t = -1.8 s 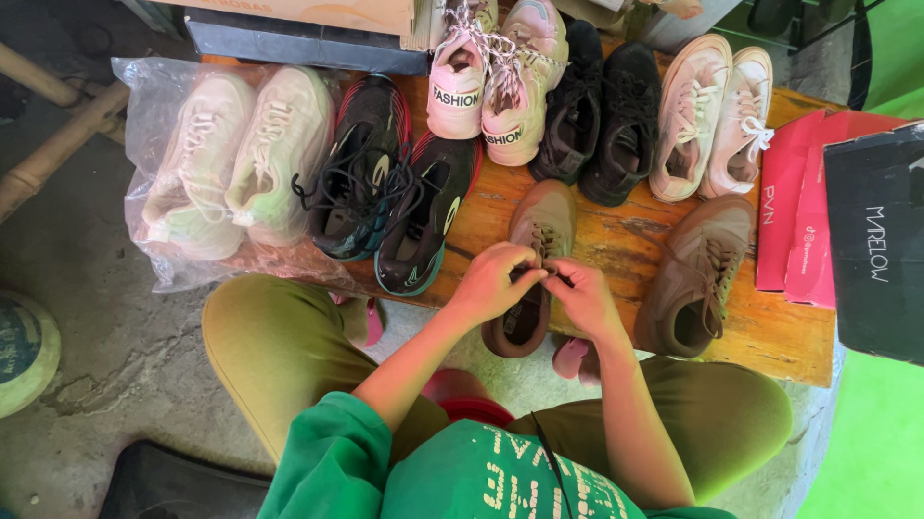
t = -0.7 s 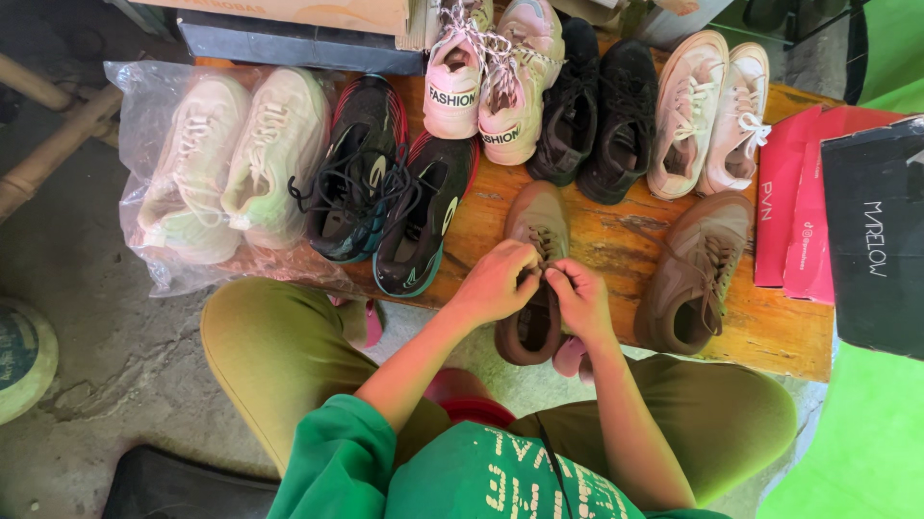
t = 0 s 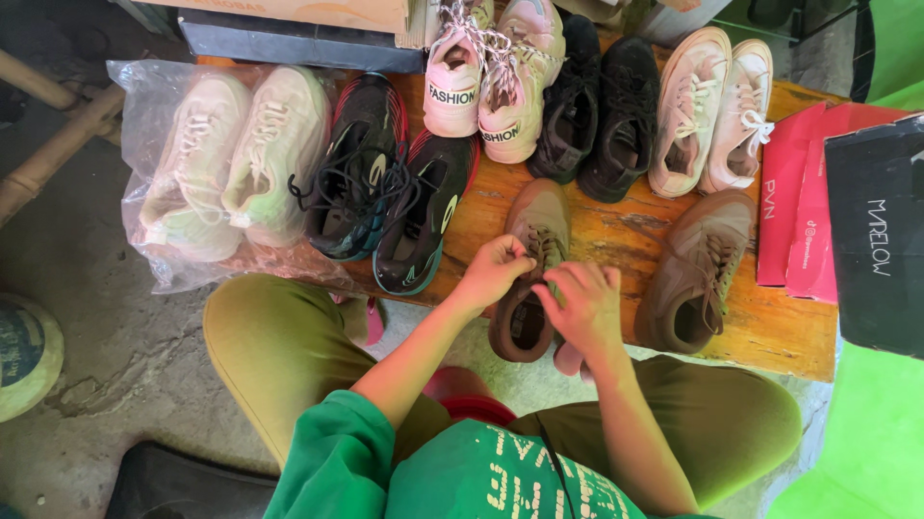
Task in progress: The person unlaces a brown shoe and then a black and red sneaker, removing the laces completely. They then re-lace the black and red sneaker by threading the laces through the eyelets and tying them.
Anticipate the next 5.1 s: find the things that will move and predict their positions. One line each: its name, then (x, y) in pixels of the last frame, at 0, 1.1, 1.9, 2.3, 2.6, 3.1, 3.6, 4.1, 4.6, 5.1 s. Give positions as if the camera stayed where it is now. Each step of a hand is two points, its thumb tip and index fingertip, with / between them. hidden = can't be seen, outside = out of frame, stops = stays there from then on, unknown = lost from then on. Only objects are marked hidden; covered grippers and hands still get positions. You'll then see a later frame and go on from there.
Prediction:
left hand: (532, 263)/(523, 261) (536, 270)/(527, 266) (512, 272)/(510, 266) (521, 285)/(517, 280) (524, 281)/(516, 279) (534, 286)/(539, 265) (515, 282)/(507, 277) (499, 291)/(488, 289) (509, 272)/(507, 276) (504, 270)/(486, 275)
right hand: (540, 285)/(552, 276) (538, 288)/(550, 272) (555, 293)/(559, 285) (537, 293)/(543, 266) (534, 287)/(539, 271) (544, 289)/(545, 271) (555, 277)/(548, 265) (569, 291)/(561, 270) stops

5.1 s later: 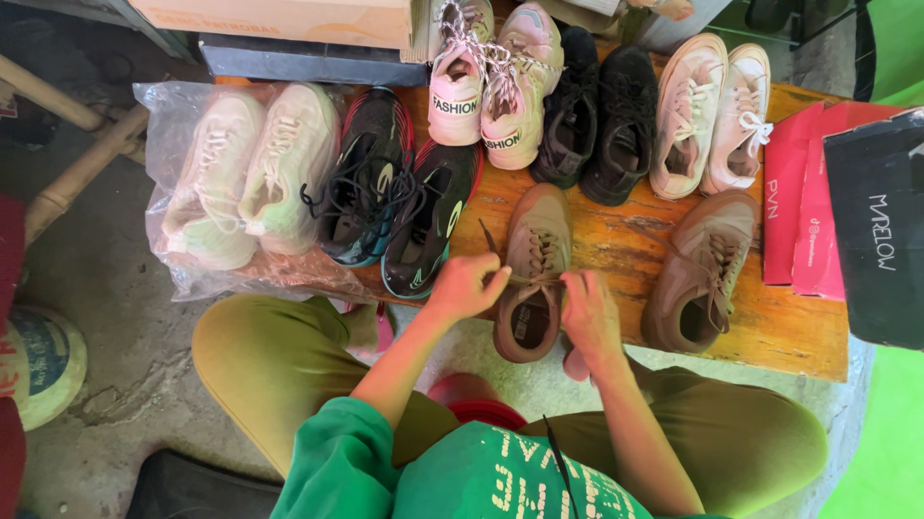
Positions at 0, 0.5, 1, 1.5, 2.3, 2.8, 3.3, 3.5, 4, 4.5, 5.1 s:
brown lace-up shoe: (534, 271) (536, 277) (536, 283) (553, 286) (839, 325) (776, 300) (756, 295) (736, 290) stops
brown lace-up shoe: (702, 272) (702, 272) (702, 272) (702, 272) (700, 284) (698, 285) (701, 291) (669, 281) stops
black and red sneaker: (367, 176) (367, 176) (367, 176) (367, 176) (367, 176) (367, 176) (367, 176) (367, 176) (361, 165) (463, 227) (616, 255)
black and red sneaker: (432, 219) (432, 219) (432, 219) (432, 219) (432, 219) (432, 219) (432, 219) (432, 219) (427, 222) (519, 265) (492, 264)
black shoelaces: (360, 196) (360, 196) (360, 196) (360, 196) (360, 196) (360, 196) (360, 196) (360, 196) hidden hidden (629, 297)
left hand: (508, 272)/(490, 277) (507, 284)/(487, 293) (503, 286)/(486, 283) (547, 345)/(517, 264) (662, 308)/(666, 255) (673, 319)/(693, 268) (648, 308)/(645, 256) (513, 242)/(499, 197) (432, 242)/(400, 211) (509, 296)/(500, 273) (623, 379)/(624, 342)
right hand: (575, 295)/(566, 276) (586, 304)/(577, 285) (578, 296)/(571, 282) (569, 338)/(583, 288) (832, 393)/(860, 348) (781, 356)/(798, 323) (754, 326)/(788, 309) (709, 299)/(733, 283) (558, 285)/(565, 263) (529, 305)/(555, 254) (645, 273)/(653, 238)

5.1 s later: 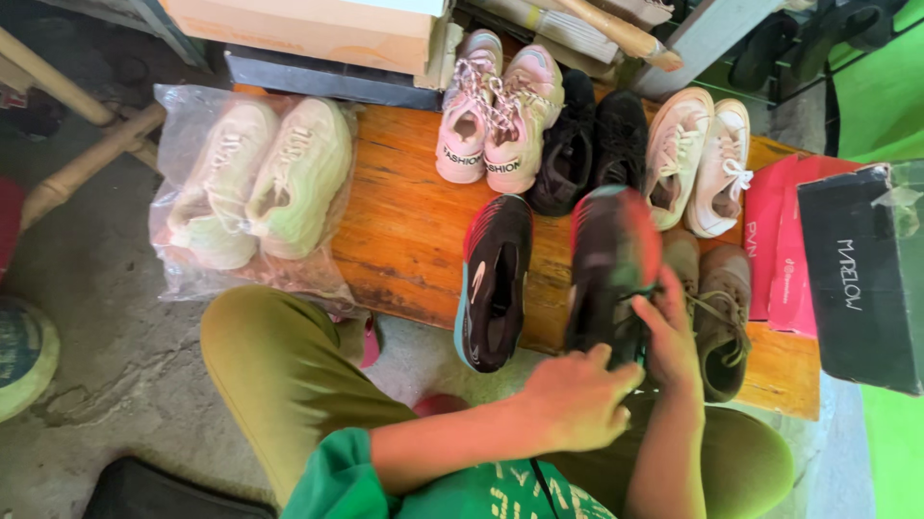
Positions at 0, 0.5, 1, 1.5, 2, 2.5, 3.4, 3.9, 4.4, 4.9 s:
black and red sneaker: (612, 281) (557, 293) (540, 278) (505, 277) (507, 279) (511, 281) stops
black and red sneaker: (494, 283) (466, 267) (429, 257) stops
black shoelaces: (624, 320) (537, 316) (576, 286) (672, 264) (600, 253) (652, 246) (588, 262) (605, 250) (602, 267) (598, 248)
left hand: (616, 400)/(618, 364) (488, 308)/(486, 261) (524, 275)/(510, 261) (534, 294)/(514, 247) (525, 290)/(518, 254) (648, 259)/(646, 226) (554, 237)/(576, 228) (553, 239)/(569, 235) (543, 257)/(547, 235) (570, 277)/(577, 281)
right hand: (638, 300)/(645, 267) (575, 303)/(598, 280) (577, 302)/(558, 298) (762, 260)/(759, 266) (668, 233)/(667, 220) (709, 201)/(686, 202) (650, 252)/(661, 218) (785, 226)/(769, 245) (843, 243)/(852, 250) (619, 263)/(607, 240)

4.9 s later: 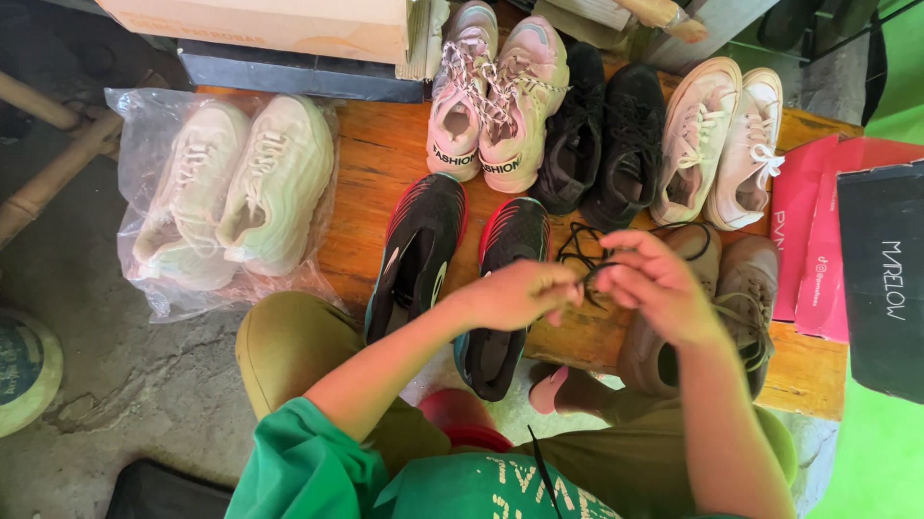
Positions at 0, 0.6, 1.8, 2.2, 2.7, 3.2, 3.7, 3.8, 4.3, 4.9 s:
black and red sneaker: (502, 298) (505, 295) (556, 256) (591, 247) (587, 248) (578, 245) (524, 268) (521, 274) (507, 300) (508, 296)
black shoelaces: (595, 259) (599, 267) (614, 280) (607, 294) (599, 285) (588, 282) (586, 262) (587, 260) (600, 258) (606, 254)
left hand: (564, 293)/(572, 296) (541, 271)/(536, 236) (546, 289)/(541, 272) (578, 303)/(572, 286) (575, 299)/(574, 285) (576, 295)/(573, 280) (550, 277)/(546, 268) (548, 275)/(543, 266) (527, 277)/(526, 275) (526, 270)/(526, 264)
right hand: (618, 274)/(606, 247) (891, 261)/(867, 260) (621, 276)/(615, 255) (612, 286)/(623, 281) (609, 286)/(638, 285) (594, 268)/(604, 265) (565, 258)/(571, 245) (562, 257)/(567, 245) (551, 271)/(552, 263) (544, 267)/(543, 259)

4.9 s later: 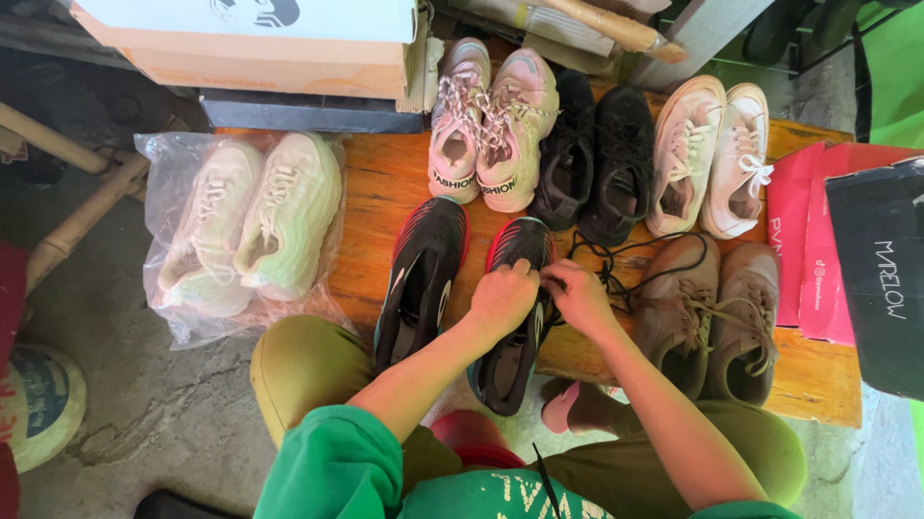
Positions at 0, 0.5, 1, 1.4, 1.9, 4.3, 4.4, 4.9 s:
black and red sneaker: (511, 313) (511, 314) (514, 314) (514, 313) (513, 314) (509, 342) stops
left hand: (527, 286)/(527, 281) (522, 281)/(524, 278) (520, 283)/(522, 270) (527, 281)/(524, 279) (528, 276)/(529, 269) (522, 333)/(533, 290) (521, 329)/(533, 289) (528, 321)/(538, 294)
right hand: (544, 283)/(543, 275) (547, 281)/(543, 274) (552, 283)/(542, 271) (553, 283)/(543, 271) (540, 283)/(540, 256) (850, 253)/(844, 233) (745, 261)/(731, 243) (546, 307)/(552, 303)

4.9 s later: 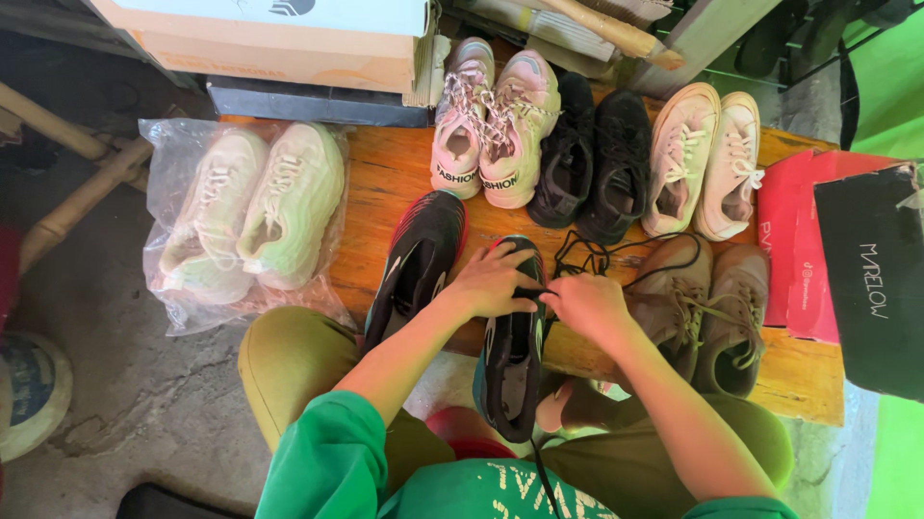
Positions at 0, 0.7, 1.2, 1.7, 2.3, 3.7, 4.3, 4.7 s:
black and red sneaker: (511, 336) (512, 334) (511, 335) (512, 332) (512, 333) (513, 331) (515, 331) (538, 296)
black shoelaces: (588, 262) (588, 276) (596, 278) (592, 274) (590, 273) (582, 282) (578, 284) (616, 285)
left hand: (529, 314)/(539, 289) (525, 317)/(534, 292) (527, 316)/(531, 292) (527, 315)/(530, 290) (527, 314)/(531, 289) (540, 297)/(534, 269) (526, 324)/(500, 308) (522, 278)/(515, 273)
right hand: (546, 301)/(552, 298) (511, 410)/(531, 408) (645, 280)/(666, 274) (651, 232)/(655, 234) (639, 244)/(643, 245) (674, 275)/(657, 258) (684, 262)/(682, 251) (549, 283)/(549, 276)

